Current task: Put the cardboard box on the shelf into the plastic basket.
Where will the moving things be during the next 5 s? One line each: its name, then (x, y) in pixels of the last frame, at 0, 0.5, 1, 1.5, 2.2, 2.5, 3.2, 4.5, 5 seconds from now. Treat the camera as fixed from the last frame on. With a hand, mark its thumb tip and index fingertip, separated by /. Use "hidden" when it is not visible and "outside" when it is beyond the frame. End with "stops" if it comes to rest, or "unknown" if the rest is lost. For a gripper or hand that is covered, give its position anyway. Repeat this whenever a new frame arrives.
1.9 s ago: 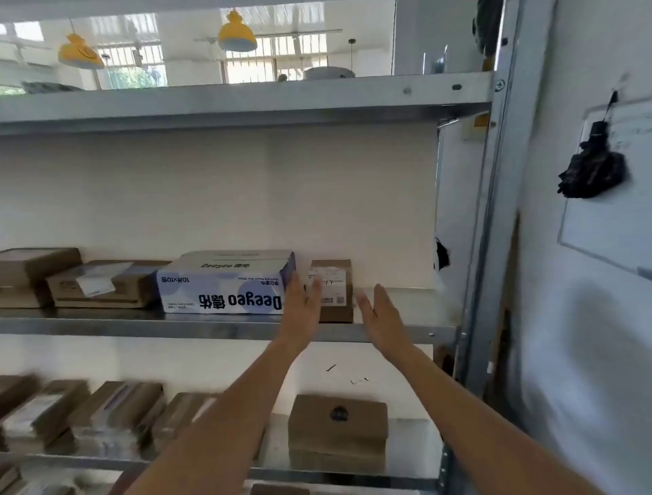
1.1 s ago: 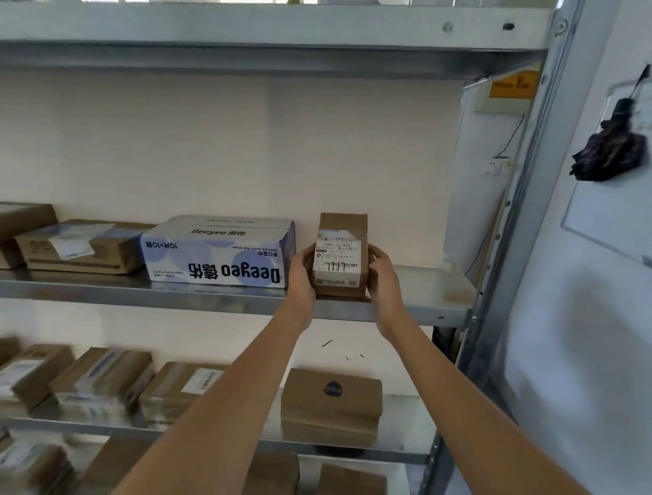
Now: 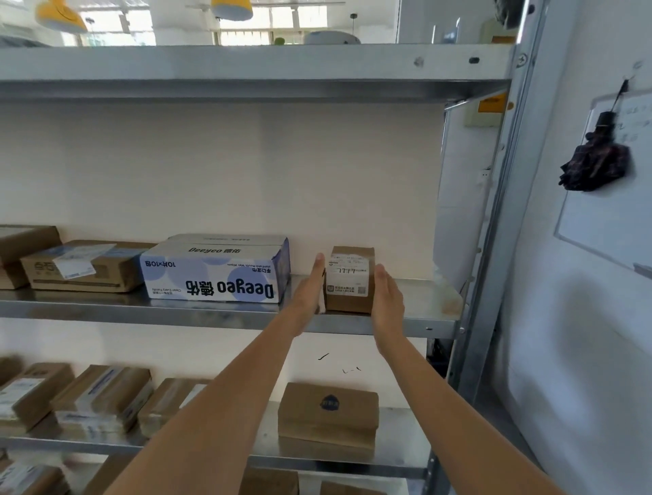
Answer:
white and blue Deeyeo box: (216, 268) (216, 268) (225, 270) (218, 258) (215, 253) (212, 254) (173, 264) outside hidden
left hand: (322, 255)/(345, 266) (177, 278)/(170, 260) (149, 252)/(170, 254) (139, 252)/(166, 256) (121, 254)/(161, 249) (127, 251)/(160, 248) (105, 242)/(137, 238) (505, 361)/(551, 384) outside
right hand: (380, 267)/(372, 267) (246, 276)/(257, 258) (272, 250)/(293, 260) (295, 246)/(269, 259) (294, 248)/(279, 252) (291, 252)/(279, 256) (266, 243)/(247, 246) outside unknown

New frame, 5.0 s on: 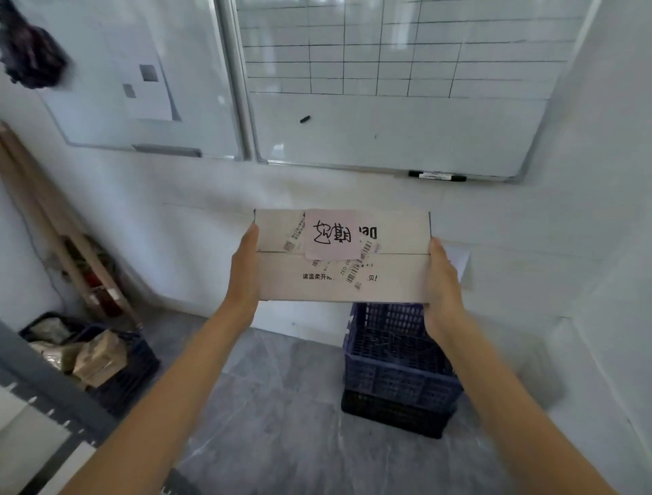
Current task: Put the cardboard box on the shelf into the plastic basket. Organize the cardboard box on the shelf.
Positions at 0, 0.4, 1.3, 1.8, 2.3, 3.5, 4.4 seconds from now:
white and blue Deeyeo box: (342, 256) (384, 250) (409, 304) (392, 332) (384, 337) (405, 294) hidden
left hand: (253, 226)/(279, 235) (330, 224)/(347, 230) (379, 279)/(374, 286) (372, 310)/(361, 316) (369, 323)/(359, 322) (310, 279)/(286, 275) unknown
right hand: (431, 236)/(405, 240) (448, 242)/(431, 248) (446, 293)/(439, 298) (421, 321)/(415, 332) (409, 329)/(402, 337) (312, 275)/(303, 267) outside

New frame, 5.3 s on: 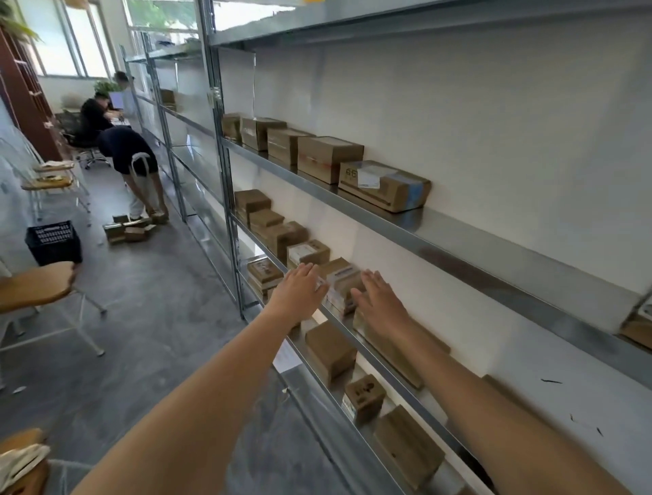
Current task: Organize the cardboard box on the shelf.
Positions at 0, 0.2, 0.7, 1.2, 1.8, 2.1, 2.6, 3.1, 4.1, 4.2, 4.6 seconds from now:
flat brown box with blue tape: (384, 186) (384, 186) (384, 186) (384, 188) (391, 189) (394, 179) (399, 189) (412, 202) (447, 221) stops
left hand: (329, 282)/(317, 262) (315, 259)/(309, 245) (322, 197)/(315, 191) (340, 159)/(337, 163) (349, 164)/(357, 169) (345, 171)/(350, 162) (346, 166)/(356, 174) (355, 163)/(365, 174) (306, 136)/(313, 138) (305, 137)/(310, 138) (300, 139)/(311, 138)
right hand: (353, 288)/(363, 269) (345, 260)/(353, 243) (385, 181)/(403, 169) (411, 183)/(423, 183) (407, 183)/(406, 180) (403, 182)/(418, 168) (406, 169)/(417, 171) (422, 192)/(441, 188) (334, 145)/(341, 153) (331, 145)/(338, 150) (327, 156)/(342, 150)

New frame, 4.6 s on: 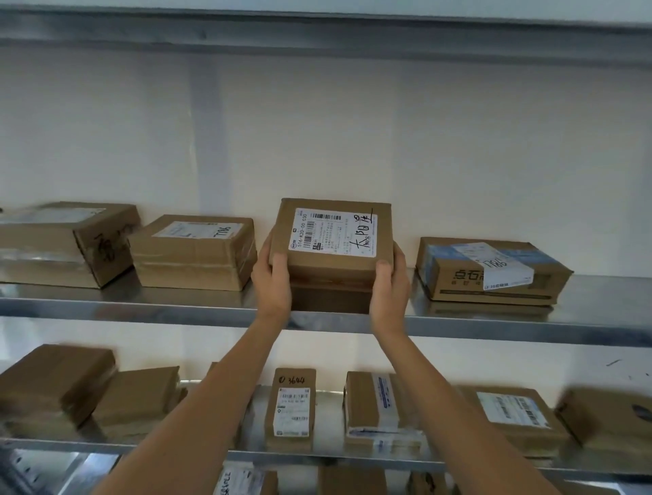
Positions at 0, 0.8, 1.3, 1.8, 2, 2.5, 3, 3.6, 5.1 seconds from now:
brown box with red print: (332, 243) (342, 257) (300, 256) stops
plain brown box with numbered white label: (194, 252) (194, 252) (194, 252) (196, 252) (197, 240) (202, 250) (217, 254) stops
left hand: (278, 242)/(282, 230) (285, 233)/(306, 239) (114, 236)/(126, 223) (144, 228)/(165, 242) (138, 239)/(152, 230) (137, 236)/(161, 233) (131, 238)/(133, 227) outside outside/(12, 226)
right hand: (381, 259)/(382, 239) (391, 241)/(389, 247) (315, 220)/(333, 208) (220, 232)/(232, 241) (216, 247)/(233, 236) (222, 238)/(237, 237) (237, 240)/(269, 242) (49, 232)/(104, 221) (86, 232)/(123, 231)

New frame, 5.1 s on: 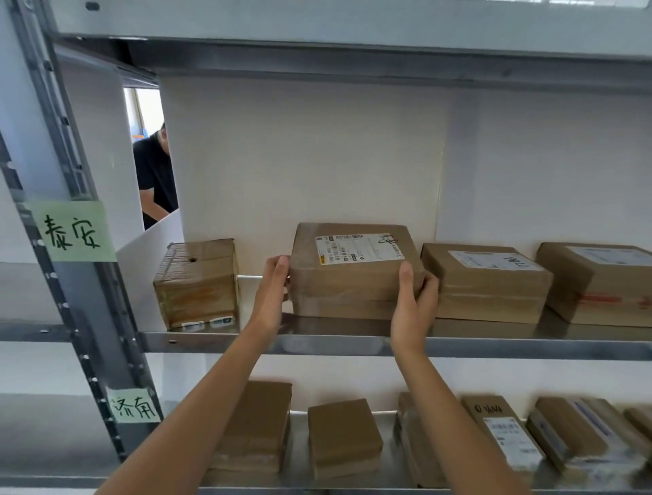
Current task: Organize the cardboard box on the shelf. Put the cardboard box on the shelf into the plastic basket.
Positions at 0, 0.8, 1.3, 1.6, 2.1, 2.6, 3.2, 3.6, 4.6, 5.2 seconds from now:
larger brown box with clear tape: (352, 270) (371, 277) (371, 277) (371, 277) (371, 277) (371, 277) (371, 277) (371, 277) (371, 277) hidden
small worn brown box with pink note: (199, 285) (199, 285) (216, 275) (198, 264) (216, 255) (204, 265) (234, 238) (259, 234) outside outside
left hand: (284, 254)/(298, 258) (173, 278)/(162, 266) (145, 268)/(185, 263) (148, 272)/(182, 266) (148, 277)/(185, 268) (162, 259)/(184, 259) (171, 232)/(178, 215) (193, 235)/(207, 214) (628, 424)/(627, 393) outside
right hand: (406, 265)/(411, 262) (210, 296)/(234, 257) (227, 270)/(240, 257) (248, 260)/(231, 261) (260, 264)/(249, 252) (237, 268)/(238, 241) (290, 197)/(283, 195) (320, 208)/(310, 188) outside outside

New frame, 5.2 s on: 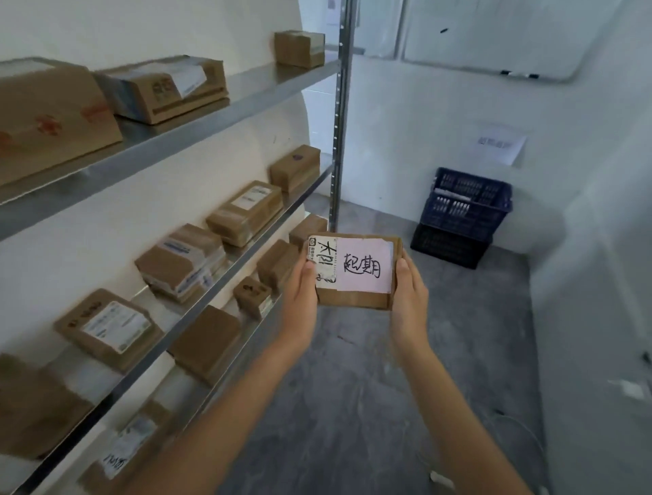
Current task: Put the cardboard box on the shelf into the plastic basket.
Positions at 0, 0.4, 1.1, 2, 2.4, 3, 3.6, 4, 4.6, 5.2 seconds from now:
small worn brown box with pink note: (352, 269) (400, 258) (446, 227) (475, 173) (481, 167) (489, 155) (479, 159) (470, 173) (446, 202) (445, 198)
left hand: (310, 262)/(316, 241) (367, 245)/(371, 233) (422, 216)/(426, 211) (456, 164)/(459, 163) (465, 159)/(467, 158) (475, 149)/(476, 148) (466, 154)/(464, 156) (457, 169)/(457, 171) (438, 197)/(441, 201) (441, 192)/(438, 195)
right hand: (400, 260)/(396, 247) (433, 260)/(435, 250) (474, 228)/(477, 224) (494, 173)/(496, 171) (498, 167)/(500, 165) (503, 155)/(504, 156) (490, 157)/(491, 162) (481, 170)/(478, 172) (458, 199)/(450, 204) (458, 198)/(455, 206)

